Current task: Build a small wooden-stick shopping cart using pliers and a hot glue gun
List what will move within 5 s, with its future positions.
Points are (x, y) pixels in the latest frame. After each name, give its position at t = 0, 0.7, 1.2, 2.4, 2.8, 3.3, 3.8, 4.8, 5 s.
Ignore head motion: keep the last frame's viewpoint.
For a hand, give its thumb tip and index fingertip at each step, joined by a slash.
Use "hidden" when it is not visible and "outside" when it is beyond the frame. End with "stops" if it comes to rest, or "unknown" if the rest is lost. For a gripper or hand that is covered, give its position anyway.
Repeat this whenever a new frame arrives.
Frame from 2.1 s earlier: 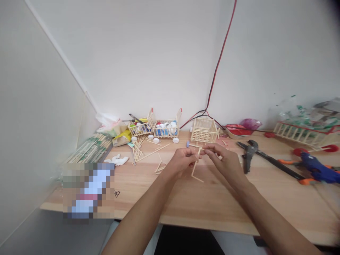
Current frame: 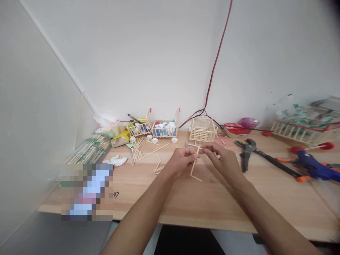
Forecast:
U-shaped wooden stick frame: (194, 161) (194, 161) (195, 161) (195, 162) (195, 162) (185, 149) (186, 148) (197, 161) (198, 161)
left hand: (203, 155)/(199, 159) (203, 155)/(200, 158) (202, 155)/(200, 159) (203, 155)/(200, 159) (204, 156)/(200, 159) (189, 143)/(186, 146) (188, 142)/(185, 146) (203, 155)/(198, 159) (203, 155)/(199, 158)
right hand: (205, 149)/(202, 149) (205, 150)/(202, 149) (204, 150)/(201, 148) (205, 150)/(201, 148) (204, 149)/(201, 146) (197, 153)/(196, 160) (196, 156)/(196, 162) (205, 148)/(202, 144) (205, 148)/(202, 145)

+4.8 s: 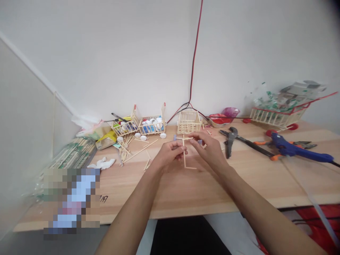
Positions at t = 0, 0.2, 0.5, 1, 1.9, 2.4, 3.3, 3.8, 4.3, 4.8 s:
U-shaped wooden stick frame: (184, 154) (185, 154) (186, 156) (185, 157) (184, 157) (184, 157) (174, 146) (171, 142) stops
left hand: (189, 147)/(186, 152) (190, 148)/(186, 151) (191, 149)/(188, 150) (191, 148)/(189, 152) (189, 148)/(189, 152) (190, 148)/(188, 152) (177, 138)/(176, 140) (172, 135)/(172, 137) (168, 132)/(167, 134) (170, 133)/(169, 135)
right hand: (191, 140)/(188, 137) (191, 141)/(188, 138) (191, 142)/(188, 141) (190, 143)/(188, 143) (190, 142)/(187, 143) (190, 143)/(187, 145) (193, 140)/(192, 141) (194, 141)/(198, 146) (187, 142)/(187, 148) (185, 146)/(186, 153)

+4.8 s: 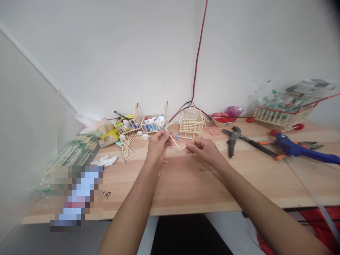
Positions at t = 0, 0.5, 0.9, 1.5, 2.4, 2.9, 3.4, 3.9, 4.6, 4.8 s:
U-shaped wooden stick frame: (173, 140) (178, 143) (184, 149) (187, 152) (186, 153) (173, 141) (180, 147) (183, 151) (184, 154) (184, 154)
left hand: (172, 131)/(172, 133) (177, 135)/(178, 138) (184, 139)/(184, 142) (188, 142)/(189, 144) (190, 144)/(190, 147) (174, 133)/(174, 134) (182, 139)/(182, 141) (189, 144)/(187, 148) (191, 145)/(190, 150) (191, 146)/(189, 151)
right hand: (187, 144)/(189, 151) (192, 140)/(192, 145) (187, 143)/(185, 140) (189, 143)/(189, 146) (193, 139)/(194, 147) (193, 142)/(193, 146) (189, 146)/(190, 151) (197, 136)/(191, 132) (191, 142)/(187, 140) (191, 142)/(187, 143)

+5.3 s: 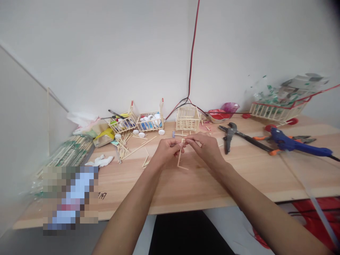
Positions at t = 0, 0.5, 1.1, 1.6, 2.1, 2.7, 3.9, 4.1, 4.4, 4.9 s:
U-shaped wooden stick frame: (180, 153) (180, 153) (179, 150) (176, 145) (178, 146) (180, 148) stops
straight wooden stick: (221, 146) (221, 146) (221, 146) (221, 146) (209, 151) (201, 149) (203, 152) (203, 152) (202, 152) (195, 143)
left hand: (187, 144)/(185, 149) (187, 144)/(185, 149) (184, 142)/(184, 145) (180, 138)/(179, 139) (179, 137)/(180, 140) (183, 139)/(184, 141) (185, 140)/(186, 143) (185, 140)/(184, 143) (183, 140)/(183, 142) (183, 138)/(183, 141)
right hand: (188, 140)/(184, 141) (188, 141)/(184, 142) (200, 129)/(193, 124) (228, 131)/(223, 130) (212, 147)/(212, 151) (202, 149)/(203, 151) (271, 154)/(271, 156) (232, 152)/(230, 154) (204, 151)/(206, 154) (195, 142)/(198, 147)

